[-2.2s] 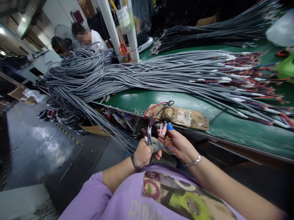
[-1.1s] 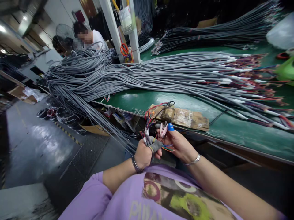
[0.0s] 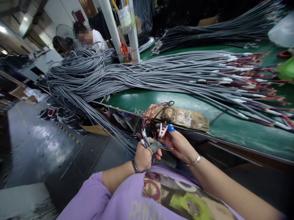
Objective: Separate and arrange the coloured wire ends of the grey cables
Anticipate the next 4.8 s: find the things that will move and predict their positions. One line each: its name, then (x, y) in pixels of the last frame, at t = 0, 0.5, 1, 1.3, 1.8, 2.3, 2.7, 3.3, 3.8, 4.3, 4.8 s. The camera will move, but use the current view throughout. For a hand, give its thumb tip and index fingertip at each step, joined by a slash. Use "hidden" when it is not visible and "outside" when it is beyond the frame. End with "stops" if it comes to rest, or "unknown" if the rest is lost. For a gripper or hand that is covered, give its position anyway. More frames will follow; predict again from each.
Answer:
bunch of grey cables with coloured wire ends: (146, 140) (146, 141) (143, 143) (145, 141) (144, 143) (153, 148) (141, 143) (143, 145) (143, 144) (138, 143) (142, 145)
left hand: (160, 142)/(158, 147) (160, 142)/(158, 149) (157, 143)/(156, 149) (158, 141)/(157, 148) (156, 142)/(157, 150) (169, 155)/(162, 160) (155, 141)/(154, 150) (156, 147)/(155, 155) (156, 146)/(156, 153) (151, 143)/(150, 149) (154, 146)/(152, 152)
right hand: (168, 125)/(161, 129) (166, 123)/(160, 126) (167, 124)/(161, 128) (165, 123)/(161, 127) (169, 126)/(160, 132) (157, 147)/(157, 150) (162, 144)/(159, 146) (152, 143)/(155, 147) (152, 141)/(156, 145) (158, 141)/(158, 146) (151, 143)/(155, 149)

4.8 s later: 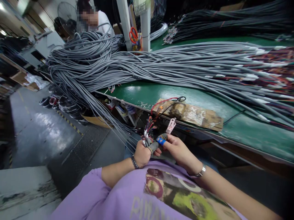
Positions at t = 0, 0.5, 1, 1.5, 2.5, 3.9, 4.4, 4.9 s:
bunch of grey cables with coloured wire ends: (147, 139) (149, 140) (148, 140) (145, 139) (143, 138) (143, 139) (147, 132) (154, 130)
left hand: (160, 142)/(156, 148) (162, 144)/(159, 150) (161, 144)/(158, 149) (159, 140)/(157, 147) (156, 138)/(154, 144) (156, 139)/(154, 145) (161, 140)/(156, 144) (167, 139)/(163, 142)
right hand: (157, 139)/(160, 145) (162, 134)/(165, 138) (156, 138)/(158, 142) (158, 138)/(162, 144) (161, 140)/(161, 143) (162, 140)/(167, 144) (173, 126)/(167, 130) (177, 117)/(167, 124)

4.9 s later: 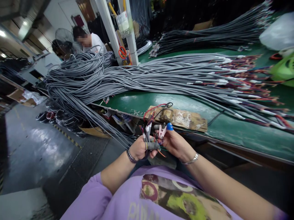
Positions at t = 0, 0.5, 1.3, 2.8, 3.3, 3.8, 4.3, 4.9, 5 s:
bunch of grey cables with coloured wire ends: (147, 136) (147, 137) (145, 140) (145, 142) (152, 148) (142, 144) (141, 144) (138, 142) (139, 142)
left hand: (159, 144)/(157, 147) (160, 145)/(156, 148) (160, 144)/(158, 149) (160, 143)/(158, 151) (167, 155)/(162, 163) (155, 144)/(155, 152) (154, 146)/(154, 153) (151, 141)/(151, 149) (152, 142)/(153, 150)

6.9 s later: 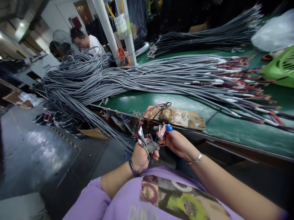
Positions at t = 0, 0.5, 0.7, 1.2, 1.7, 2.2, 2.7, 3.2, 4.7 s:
bunch of grey cables with coloured wire ends: (142, 139) (146, 140) (144, 141) (142, 140) (144, 140) (147, 147) (144, 144) (144, 138) (139, 136)
left hand: (158, 142)/(155, 148) (161, 143)/(158, 149) (160, 144)/(159, 150) (157, 141)/(157, 148) (159, 140)/(158, 148) (160, 149)/(159, 157) (158, 146)/(157, 152) (157, 139)/(157, 145) (153, 135)/(152, 142)
right hand: (166, 125)/(159, 132) (165, 123)/(159, 129) (168, 123)/(159, 130) (167, 126)/(163, 132) (166, 122)/(159, 127) (159, 144)/(161, 148) (166, 131)/(164, 139) (164, 125)/(159, 130) (163, 126)/(159, 133)

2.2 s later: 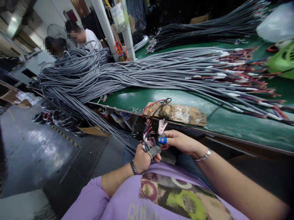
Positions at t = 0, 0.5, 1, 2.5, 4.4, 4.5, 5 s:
bunch of grey cables with coloured wire ends: (147, 144) (143, 141) (144, 136) (138, 133) (143, 135) (143, 136) (140, 144)
left hand: (161, 146)/(159, 154) (158, 143)/(157, 149) (157, 136)/(157, 142) (153, 132)/(152, 139) (159, 135)/(158, 143) (158, 136)/(157, 143) (150, 143)/(156, 145)
right hand: (159, 141)/(162, 145) (166, 128)/(164, 136) (164, 121)/(159, 127) (163, 123)/(159, 130) (166, 120)/(158, 125) (167, 119)/(160, 126) (166, 133)/(164, 136)

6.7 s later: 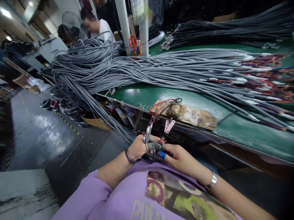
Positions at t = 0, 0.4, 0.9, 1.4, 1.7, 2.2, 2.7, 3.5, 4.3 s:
bunch of grey cables with coloured wire ends: (147, 137) (153, 140) (154, 142) (145, 135) (148, 138) (153, 141) (149, 139) (144, 133) (160, 128)
left hand: (161, 144)/(162, 142) (168, 151)/(160, 150) (164, 153)/(158, 162) (157, 137)/(155, 145) (160, 142)/(156, 150) (166, 151)/(158, 154) (160, 144)/(155, 152) (157, 138)/(153, 145) (171, 140)/(164, 141)
right hand: (159, 154)/(158, 157) (159, 144)/(161, 145) (163, 146)/(165, 150) (162, 140)/(164, 145) (159, 139)/(160, 142) (156, 144)/(158, 146) (159, 140)/(159, 144) (168, 137)/(168, 141) (175, 118)/(170, 129)

